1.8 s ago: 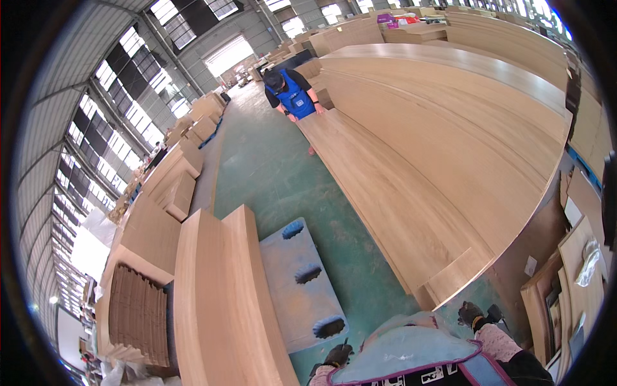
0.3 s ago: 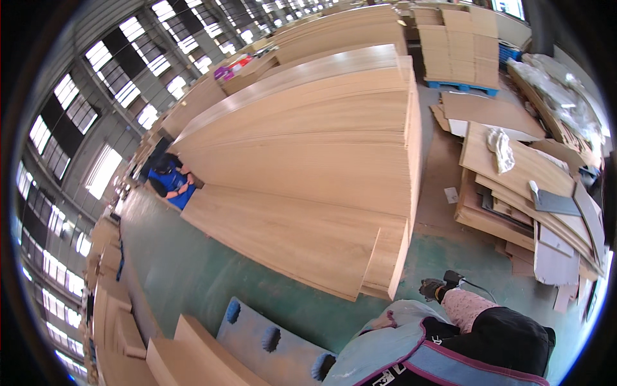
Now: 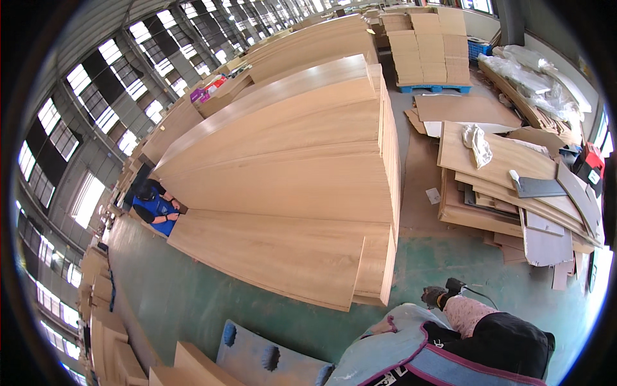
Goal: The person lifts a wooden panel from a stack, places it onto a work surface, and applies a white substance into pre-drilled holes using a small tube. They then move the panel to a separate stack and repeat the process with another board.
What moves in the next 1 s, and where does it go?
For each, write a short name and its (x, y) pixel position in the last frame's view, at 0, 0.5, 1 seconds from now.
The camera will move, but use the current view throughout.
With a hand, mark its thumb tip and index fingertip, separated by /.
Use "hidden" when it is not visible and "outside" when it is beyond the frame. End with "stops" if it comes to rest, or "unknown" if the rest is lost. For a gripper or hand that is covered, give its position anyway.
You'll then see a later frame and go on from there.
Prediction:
left hand: (340, 358)/(343, 362) (348, 361)/(349, 363) (355, 369)/(356, 371)
right hand: (428, 303)/(427, 300) (431, 295)/(433, 295) (423, 287)/(428, 286)

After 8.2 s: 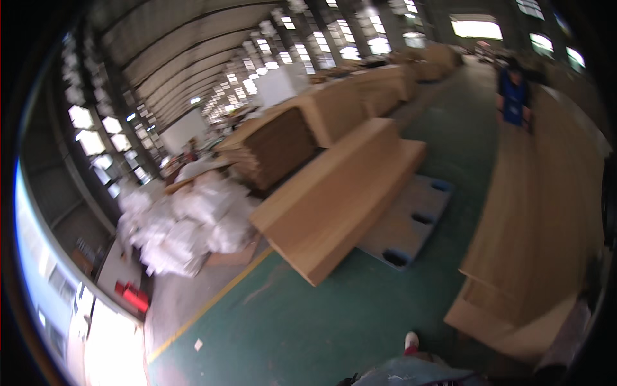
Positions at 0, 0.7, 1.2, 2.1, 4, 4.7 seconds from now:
long light wooden panel: (512, 193) (512, 193) (512, 193) (510, 209) (529, 189) (525, 188)
thin metal pick tool: hidden (386, 295) (409, 285) (442, 269) (482, 262) (484, 276)
left hand: (352, 357)/(353, 363) (387, 307)/(385, 307) (441, 283)/(438, 283) (443, 277)/(444, 276) (480, 264)/(481, 270) (487, 283)/(489, 284)
right hand: (596, 258)/(598, 254) (532, 305)/(534, 300) (513, 310)/(518, 308) (502, 308)/(509, 306) (531, 312)/(533, 313) (523, 304)/(519, 304)

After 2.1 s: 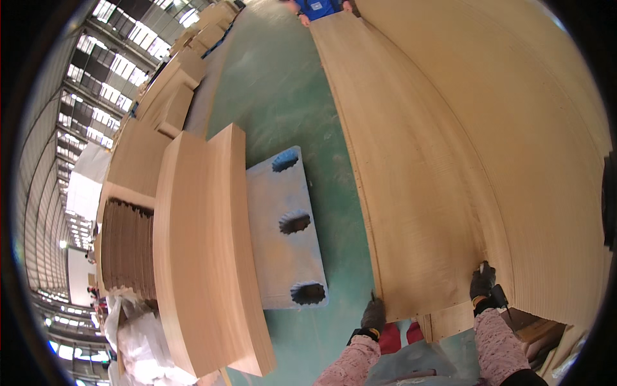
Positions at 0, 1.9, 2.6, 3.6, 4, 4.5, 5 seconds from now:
long light wooden panel: (403, 140) (421, 100) (410, 97) (353, 113) (313, 147) (275, 226) (275, 269)
thin metal pick tool: (372, 295) (428, 297) (438, 286) (370, 312) (315, 336) (267, 356) (271, 366)
left hand: (381, 306)/(380, 300) (428, 308)/(433, 305) (447, 295)/(451, 290) (403, 312)/(390, 302) (325, 333)/(329, 325) (270, 356)/(276, 352) (272, 365)/(278, 363)
right hand: (477, 271)/(484, 262) (520, 262)/(520, 255) (503, 258)/(496, 256) (474, 283)/(474, 273) (435, 304)/(426, 302) (333, 364)/(336, 361) (310, 370)/(314, 371)

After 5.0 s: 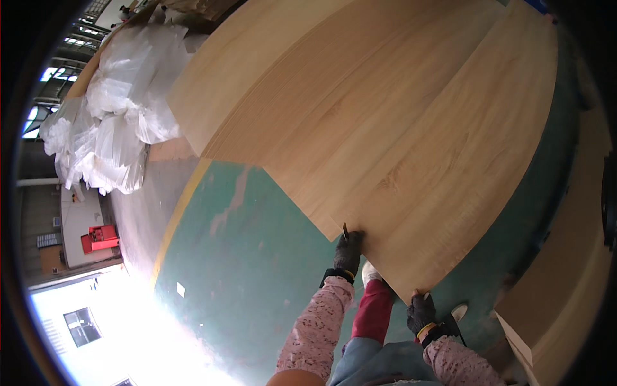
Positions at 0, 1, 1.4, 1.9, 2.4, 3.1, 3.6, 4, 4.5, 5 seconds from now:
long light wooden panel: (472, 140) (376, 134) (371, 133) (387, 122) (487, 59) stops
long light wooden panel: (569, 246) (569, 246) (569, 246) (569, 246) (569, 246) (569, 246) (569, 246) (569, 246) (569, 246) (583, 268)
thin metal pick tool: (345, 231) (294, 201) (293, 198) (297, 234) (301, 269) (348, 278) (490, 305) (520, 320) (546, 260) (543, 297)
left hand: (355, 233)/(359, 234) (301, 206)/(302, 207) (302, 201)/(302, 201) (288, 197)/(288, 195) (310, 270)/(311, 272) (352, 286)/(355, 284) (489, 318)/(480, 315) (518, 328)/(512, 320) (543, 273)/(535, 269) (541, 306)/(534, 305)
right hand: (415, 290)/(418, 294) (350, 251)/(349, 254) (370, 223)/(378, 217) (360, 217)/(377, 214) (379, 277)/(384, 271) (444, 346)/(447, 340) (467, 372)/(466, 373) outside (516, 376)/(515, 376) (500, 335)/(498, 334)

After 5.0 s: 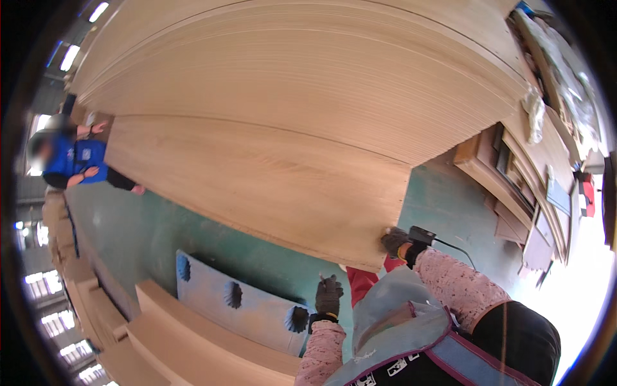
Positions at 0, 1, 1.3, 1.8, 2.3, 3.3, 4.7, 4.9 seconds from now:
long light wooden panel: (251, 180) (245, 194) (249, 194) (254, 189) (264, 191) (290, 211) (327, 220) (327, 220)
small white tube: hidden (408, 227) (405, 223) (380, 187) (404, 198) (389, 286) (376, 315) (381, 317)
thin metal pick tool: (321, 277) (300, 267) (291, 266) (288, 268) (298, 265) (325, 280) (379, 312) (378, 316)
left hand: (329, 278)/(334, 278) (309, 267)/(313, 266) (303, 267)/(307, 266) (300, 265)/(293, 265) (308, 259)/(307, 261) (337, 272)/(336, 272) (372, 315)/(372, 310) (371, 318)/(370, 314)
right hand: (385, 236)/(384, 241) (400, 230)/(402, 234) (399, 226)/(399, 231) (375, 196)/(381, 182) (397, 202)/(398, 197) (387, 285)/(378, 285) (378, 316)/(371, 309) (382, 318)/(377, 313)

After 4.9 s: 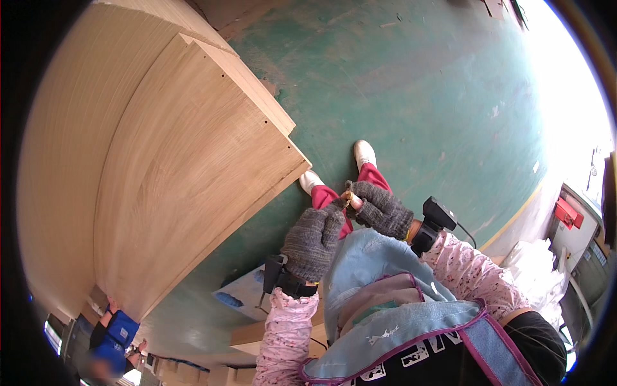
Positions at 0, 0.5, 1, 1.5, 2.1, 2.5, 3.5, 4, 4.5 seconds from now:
small white tube: (354, 200) (361, 196) (358, 195) (361, 191) (366, 187) (342, 164) (331, 165) (343, 174) (345, 158)
thin metal pick tool: (345, 204) (351, 199) (349, 198) (330, 189) (308, 172) (312, 173) (314, 178) (304, 182) (313, 147)
left hand: (335, 218)/(332, 211) (340, 213)/(337, 209) (343, 209)/(338, 208) (331, 200)/(325, 190) (305, 178)/(325, 181) (311, 177)/(319, 180) (311, 186)/(314, 190) (295, 191)/(292, 184) (297, 153)/(300, 144)
right hand: (354, 202)/(346, 198) (362, 204)/(355, 191) (358, 199)/(351, 196) (361, 187)/(355, 201) (365, 186)/(360, 195) (335, 173)/(332, 166) (321, 177)/(317, 164) (333, 182)/(329, 173) (335, 165)/(330, 150)

